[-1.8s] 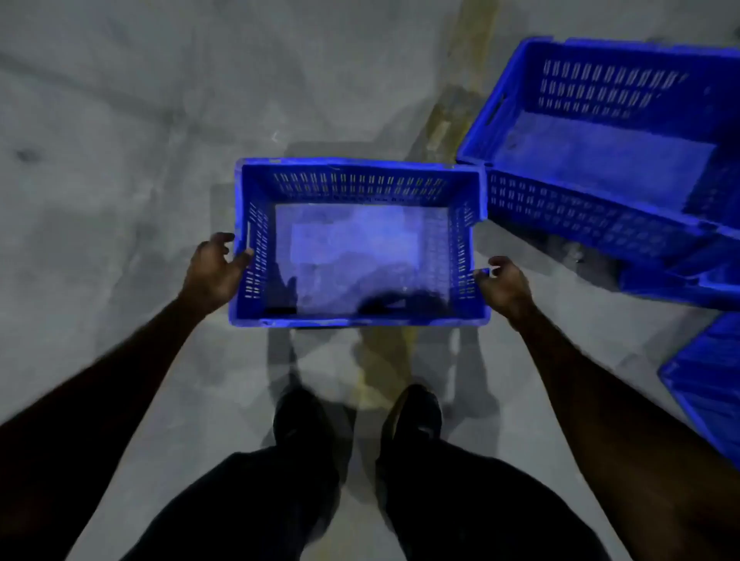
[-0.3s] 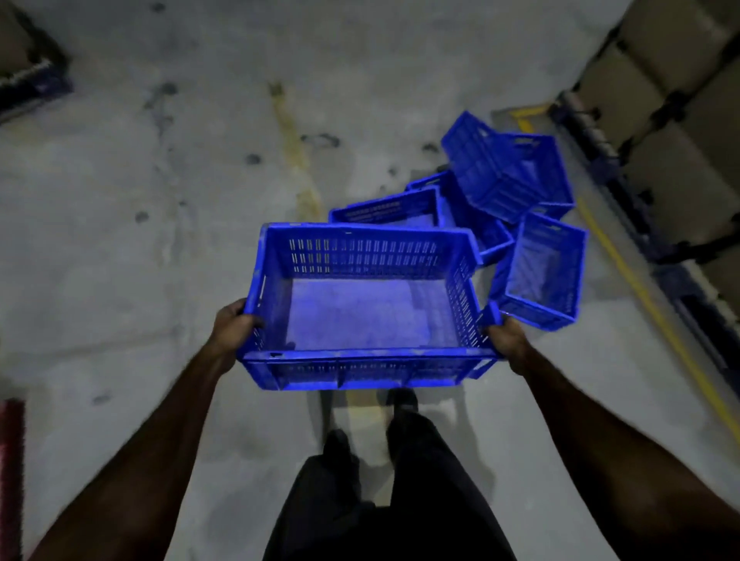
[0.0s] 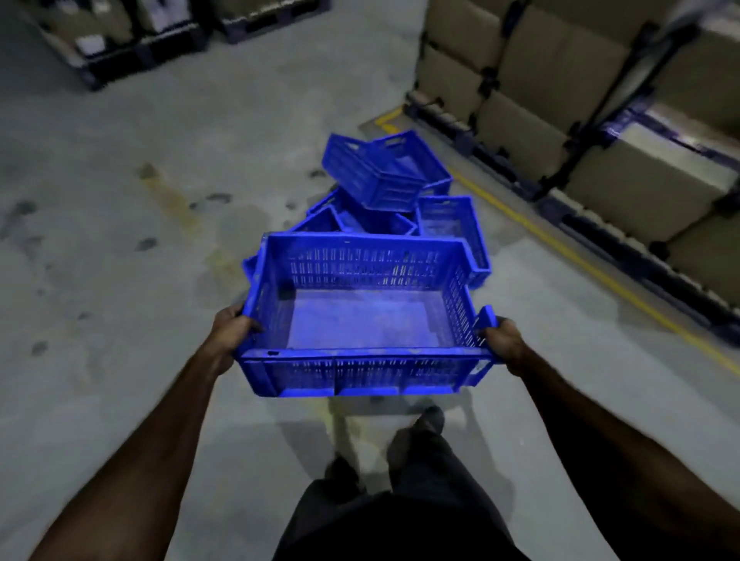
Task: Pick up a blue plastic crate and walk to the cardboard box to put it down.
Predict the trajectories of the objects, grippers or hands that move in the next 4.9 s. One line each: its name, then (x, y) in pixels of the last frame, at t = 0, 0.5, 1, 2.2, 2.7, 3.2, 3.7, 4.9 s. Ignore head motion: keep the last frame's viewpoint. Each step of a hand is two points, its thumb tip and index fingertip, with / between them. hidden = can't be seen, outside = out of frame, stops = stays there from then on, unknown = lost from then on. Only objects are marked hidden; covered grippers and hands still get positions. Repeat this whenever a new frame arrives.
blue plastic crate with broken handle: (365, 315) (485, 320) (567, 319) (720, 323) (692, 332) (671, 340) (667, 343) (674, 339)
left hand: (258, 334)/(266, 309) (421, 277)/(430, 263) (533, 248)/(543, 239) (712, 243)/(720, 248) (663, 285)/(670, 286) (636, 306)/(645, 306) (639, 306)/(645, 307) (738, 293)/(723, 298)
right hand: (479, 336)/(478, 331) (618, 392)/(613, 387) (709, 394)/(701, 392) outside outside outside outside outside

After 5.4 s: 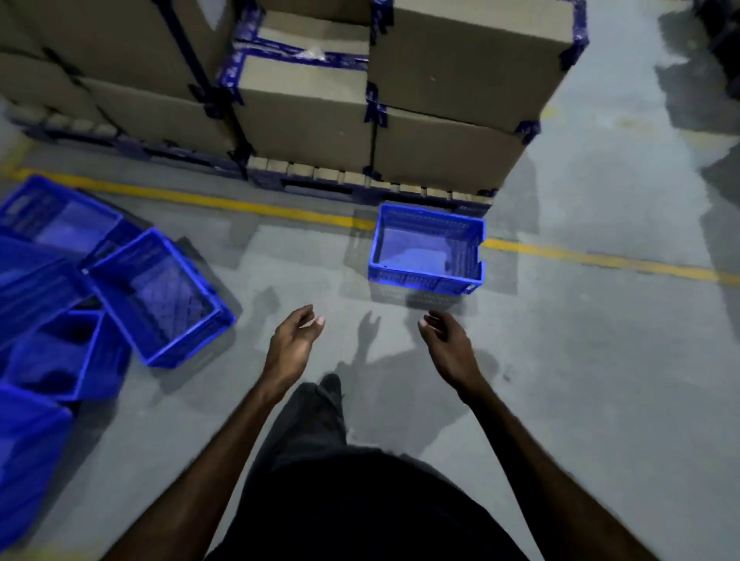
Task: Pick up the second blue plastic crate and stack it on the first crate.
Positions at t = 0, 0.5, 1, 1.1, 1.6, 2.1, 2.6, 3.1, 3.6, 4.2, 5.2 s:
blue plastic crate with lattice bottom: (160, 297) (160, 297) (160, 297) (160, 297) (160, 297) (160, 297) (160, 297) (160, 297) (160, 298) (165, 265) (136, 157)
left hand: (321, 320)/(314, 308) (171, 501)/(156, 486) (40, 519)/(41, 505) (29, 499)/(33, 484) (53, 356)/(53, 356) (46, 285)/(46, 297) (71, 296)/(76, 305) (145, 322)/(152, 333) (193, 322)/(192, 326) (160, 313)/(164, 314) (6, 166)/(7, 164)
right hand: (421, 323)/(427, 313) (301, 400)/(302, 381) (162, 398)/(169, 379) (149, 385)/(156, 367) (122, 263)/(130, 254) (98, 190)/(105, 189) (75, 195)/(75, 193) (107, 227)/(114, 223) (143, 243)/(143, 240) (155, 204)/(164, 204) (237, 136)/(249, 145)

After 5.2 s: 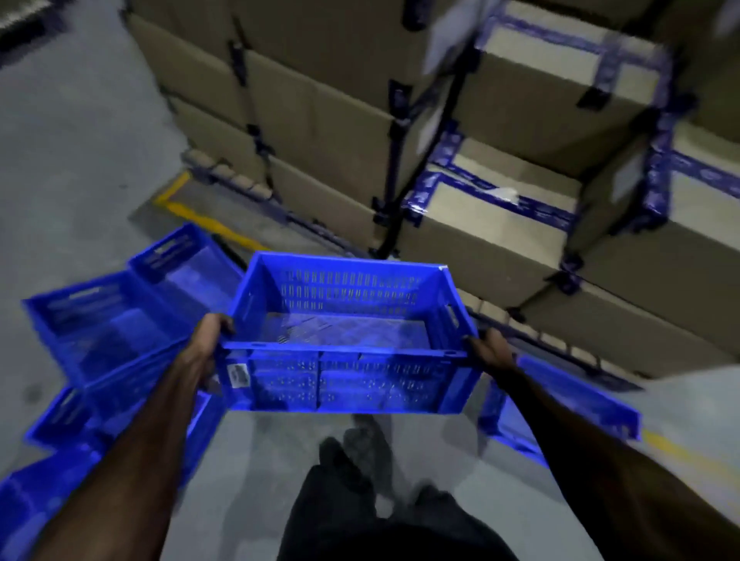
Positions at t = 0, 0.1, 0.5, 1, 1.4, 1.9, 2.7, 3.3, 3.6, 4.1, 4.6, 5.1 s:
blue plastic crate with lattice bottom: (350, 335) (389, 345) (590, 453) (717, 549) (683, 480) (624, 432) (598, 447) (589, 430) stops
left hand: (229, 330)/(231, 330) (271, 319)/(274, 318) (496, 369)/(503, 372) (602, 439)/(606, 437) (599, 423)/(583, 408) (550, 410)/(558, 395) (527, 406)/(528, 399) (497, 426)/(501, 420) (498, 424)/(500, 420) (502, 428)/(506, 427) stops
right hand: (465, 337)/(476, 354) (507, 365)/(512, 380) (708, 551)/outside outside outside (707, 506)/(699, 500) (677, 497)/(666, 492) (632, 508)/(633, 503) (635, 503)/(635, 504) (640, 502)/(639, 496) (647, 503)/(646, 496) (644, 504)/(643, 501)

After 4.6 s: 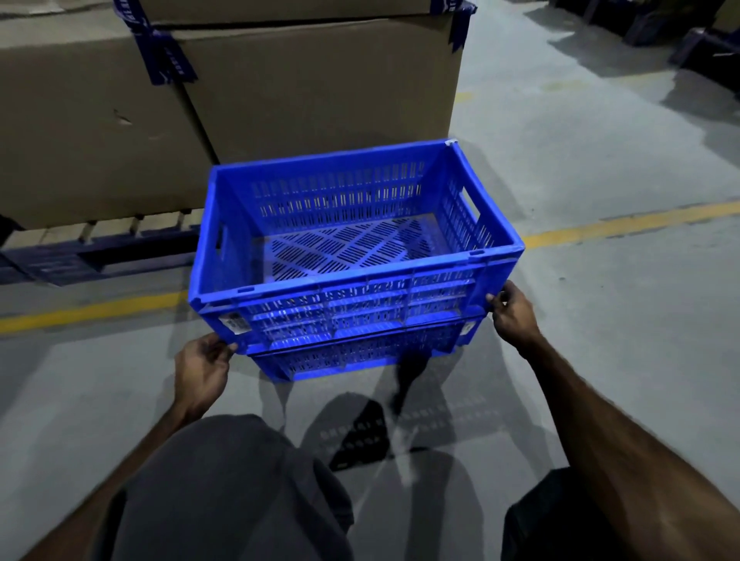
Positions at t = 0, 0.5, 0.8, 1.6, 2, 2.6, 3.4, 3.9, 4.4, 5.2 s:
blue plastic crate with lattice bottom: (354, 249) (359, 249) (359, 250) (364, 249) (363, 249) (362, 256) (369, 269) (366, 262) (358, 266) (368, 270)
left hand: (234, 347)/(238, 338) (244, 342)/(248, 338) (245, 342)/(247, 339) (251, 350)/(250, 345) (248, 350)/(246, 345) (248, 172)/(240, 167) (340, 149)/(338, 154) (336, 166)/(326, 140) (246, 233)/(221, 214) (244, 225)/(221, 215)
right hand: (489, 293)/(489, 290) (490, 299)/(493, 299) (487, 309)/(484, 307) (487, 308)/(491, 312) (486, 311)/(488, 310) (368, 236)/(380, 242) (317, 275)/(369, 275) (320, 260)/(346, 268) (460, 212)/(476, 177) (467, 204)/(479, 191)

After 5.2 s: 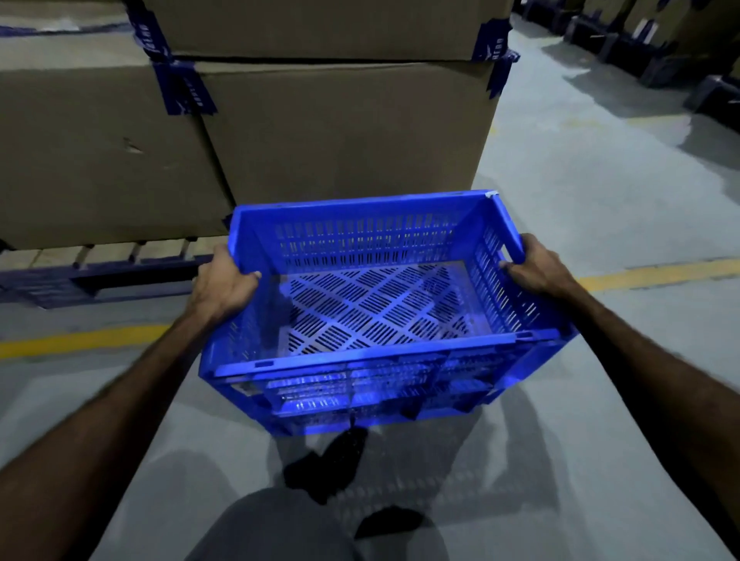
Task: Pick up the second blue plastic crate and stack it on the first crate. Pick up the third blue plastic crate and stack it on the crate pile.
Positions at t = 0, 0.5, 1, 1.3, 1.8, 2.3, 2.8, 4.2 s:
blue plastic crate with lattice bottom: (379, 309) (384, 306) (383, 291) stops
left hand: (258, 274)/(233, 260) (237, 276)/(207, 247) unknown
right hand: (503, 264)/(514, 249) (535, 270)/(549, 261) unknown

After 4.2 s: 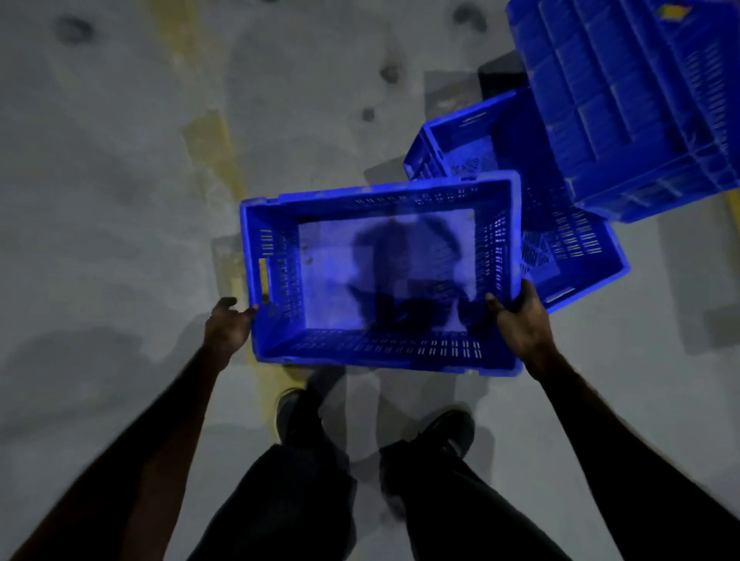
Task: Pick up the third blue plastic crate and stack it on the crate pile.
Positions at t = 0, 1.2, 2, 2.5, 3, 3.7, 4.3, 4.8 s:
blue plastic crate with solid bottom: (384, 274) (602, 361) outside outside outside outside outside outside

